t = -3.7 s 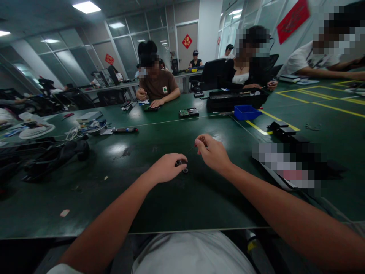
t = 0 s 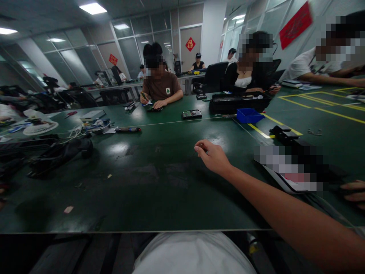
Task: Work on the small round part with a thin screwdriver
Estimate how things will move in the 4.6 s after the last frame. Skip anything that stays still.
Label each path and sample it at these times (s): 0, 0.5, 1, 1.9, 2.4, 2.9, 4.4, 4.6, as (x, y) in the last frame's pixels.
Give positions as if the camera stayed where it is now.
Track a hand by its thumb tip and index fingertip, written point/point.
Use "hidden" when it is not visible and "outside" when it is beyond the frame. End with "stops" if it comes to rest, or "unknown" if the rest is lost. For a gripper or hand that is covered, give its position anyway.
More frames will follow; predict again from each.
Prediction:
small black cylindrical part with silver rim: hidden hidden (104, 154) (179, 155) stops
right hand: (196, 147)/(195, 148) (195, 147)/(194, 148) (196, 148)/(194, 146) (200, 145)/(197, 143) (199, 145)/(197, 143) (197, 145)/(201, 148) (201, 143)/(198, 142) (203, 139)/(200, 141)

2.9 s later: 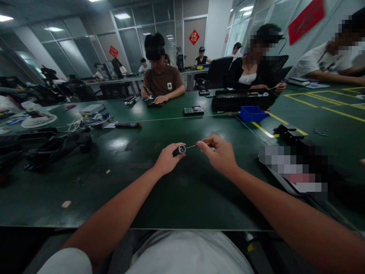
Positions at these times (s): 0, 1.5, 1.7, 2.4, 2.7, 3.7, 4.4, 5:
right hand: (198, 142)/(202, 146) (203, 140)/(199, 139) (205, 136)/(202, 138) (205, 136)/(203, 140) (200, 143)/(200, 144) (208, 132)/(206, 138) (202, 138)/(201, 140) (201, 138)/(202, 143)

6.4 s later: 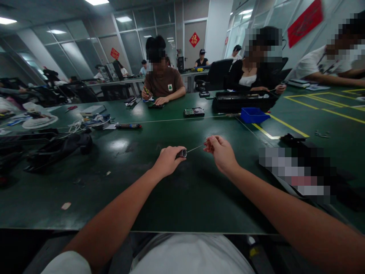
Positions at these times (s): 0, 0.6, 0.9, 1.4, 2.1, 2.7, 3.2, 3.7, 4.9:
right hand: (209, 135)/(208, 140) (206, 138)/(203, 142) (201, 143)/(201, 145) (202, 142)/(202, 141) (206, 137)/(203, 141) (197, 145)/(205, 152) (201, 142)/(199, 147) (202, 142)/(201, 140) (201, 143)/(199, 144)

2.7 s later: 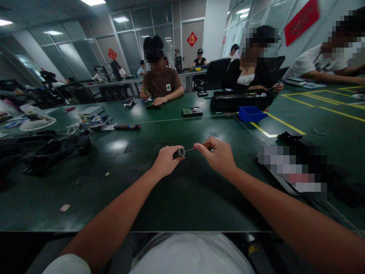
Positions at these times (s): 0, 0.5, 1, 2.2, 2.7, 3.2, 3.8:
right hand: (195, 145)/(203, 151) (199, 142)/(197, 147) (199, 142)/(198, 140) (198, 143)/(197, 144) (200, 143)/(198, 145) (202, 141)/(200, 144) (197, 145)/(196, 146)

